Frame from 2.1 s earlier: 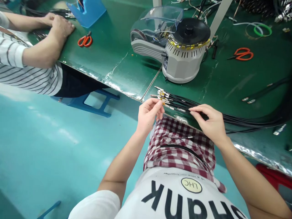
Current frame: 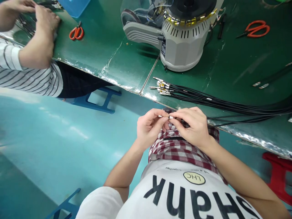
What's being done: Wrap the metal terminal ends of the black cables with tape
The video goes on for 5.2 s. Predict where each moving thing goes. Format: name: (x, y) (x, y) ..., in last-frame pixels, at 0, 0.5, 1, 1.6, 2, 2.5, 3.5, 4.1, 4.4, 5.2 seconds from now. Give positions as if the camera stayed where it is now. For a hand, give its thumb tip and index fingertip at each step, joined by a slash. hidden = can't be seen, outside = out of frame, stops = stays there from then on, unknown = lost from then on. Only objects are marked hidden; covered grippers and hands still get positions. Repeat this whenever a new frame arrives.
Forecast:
black cable with metal terminals: (217, 118) (216, 119) (214, 119) (216, 119) (216, 118) (215, 118) (237, 120) hidden hidden hidden
black cable with metal terminals: hidden hidden hidden hidden hidden hidden (234, 112) (238, 117) (230, 110) (213, 113)
left hand: (167, 119)/(168, 118) (161, 115)/(162, 124) (160, 116)/(162, 125) (160, 116)/(162, 124) (163, 117)/(163, 127) (162, 116)/(161, 127) (167, 125)/(167, 127) (180, 115)/(181, 121) (169, 116)/(172, 124) (164, 114)/(167, 127)
right hand: (172, 120)/(171, 116) (170, 120)/(169, 116) (169, 120)/(169, 117) (171, 120)/(171, 117) (167, 121)/(167, 118) (167, 123)/(167, 117) (190, 109)/(192, 105) (193, 118)/(192, 115) (191, 121)/(188, 118) (173, 119)/(170, 116)

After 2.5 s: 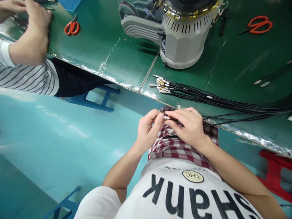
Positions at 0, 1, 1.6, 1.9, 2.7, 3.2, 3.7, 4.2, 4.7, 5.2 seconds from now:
black cable with metal terminals: (216, 116) (238, 118) hidden hidden hidden hidden hidden hidden hidden hidden
black cable with metal terminals: hidden (236, 110) (240, 115) (232, 108) (214, 111) (213, 112) (221, 110) hidden hidden hidden
black cable with metal terminals: hidden hidden hidden hidden hidden hidden (217, 100) (209, 104) (212, 112) (205, 116)
left hand: (162, 115)/(161, 125) (167, 123)/(167, 125) (181, 114)/(181, 119) (169, 114)/(172, 122) (164, 113)/(167, 126) (164, 113)/(166, 126) (168, 119)/(164, 131) (157, 118)/(157, 118) (143, 113)/(148, 125) (148, 118)/(148, 132)
right hand: (167, 121)/(168, 115) (191, 107)/(192, 103) (193, 117)/(192, 113) (192, 119)/(189, 116) (173, 118)/(170, 115) (170, 119)/(167, 117) (186, 98)/(183, 92) (190, 100)/(188, 100) (156, 121)/(156, 114) (151, 125)/(151, 121)

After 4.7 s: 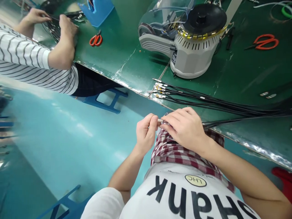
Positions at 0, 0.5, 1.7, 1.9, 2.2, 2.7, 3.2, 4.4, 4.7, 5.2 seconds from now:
black cable with metal terminals: (219, 121) (213, 124) (208, 123) (208, 123) (209, 123) (207, 123) (207, 123) (211, 123) (224, 121) hidden
left hand: (156, 116)/(158, 128) (159, 122)/(158, 134) (157, 123)/(159, 134) (157, 122)/(159, 133) (157, 121)/(158, 133) (156, 120)/(159, 133) (157, 121)/(159, 133) (159, 122)/(158, 133) (159, 119)/(158, 116) (156, 108)/(157, 112)
right hand: (166, 125)/(166, 119) (162, 128)/(161, 125) (164, 128)/(162, 125) (164, 128)/(162, 126) (163, 128)/(163, 121) (164, 127)/(163, 125) (163, 127)/(164, 125) (160, 125)/(162, 123) (178, 102)/(182, 103) (167, 119)/(169, 111)

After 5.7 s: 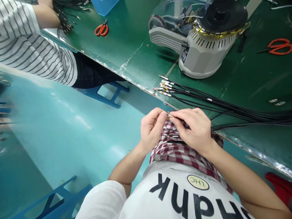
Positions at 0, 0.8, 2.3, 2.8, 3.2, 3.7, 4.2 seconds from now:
black cable with metal terminals: (218, 116) (231, 125) hidden hidden hidden hidden hidden
black cable with metal terminals: hidden (220, 115) (191, 114) (216, 125) (200, 128) (213, 118) (203, 124)
left hand: (165, 113)/(166, 123) (166, 120)/(165, 123) unknown
right hand: (172, 119)/(171, 115) (183, 101)/(187, 103) (239, 122)/(238, 123) (243, 125)/(242, 126) (220, 124)/(219, 122) (238, 130)/(238, 123) (251, 133)/(239, 120)

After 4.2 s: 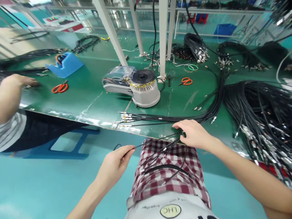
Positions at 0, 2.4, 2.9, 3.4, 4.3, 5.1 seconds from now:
black cable with metal terminals: (153, 141) hidden (201, 111) (189, 126) (159, 139) (159, 140)

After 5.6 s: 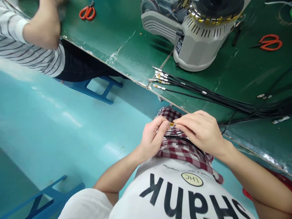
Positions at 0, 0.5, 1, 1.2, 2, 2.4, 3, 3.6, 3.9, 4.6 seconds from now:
black cable with metal terminals: (196, 98) (196, 98) (196, 98) (196, 98) (196, 98) (196, 98) (198, 106) (202, 114) (205, 112) (202, 114)
left hand: (168, 122)/(167, 131) (168, 122)/(168, 131) (170, 124)/(168, 134) (171, 123)/(168, 133) (173, 128)/(170, 136) (153, 94)/(155, 101) (149, 100)/(153, 113) (145, 113)/(152, 126) (149, 115)/(153, 128) (151, 116)/(153, 130)
right hand: (179, 127)/(175, 124) (177, 128)/(175, 123) (175, 129)/(172, 126) (174, 129)/(172, 127) (177, 125)/(176, 120) (189, 97)/(189, 98) (191, 110)/(189, 107) (162, 120)/(158, 117) (162, 120)/(159, 117) (159, 121)/(157, 120)

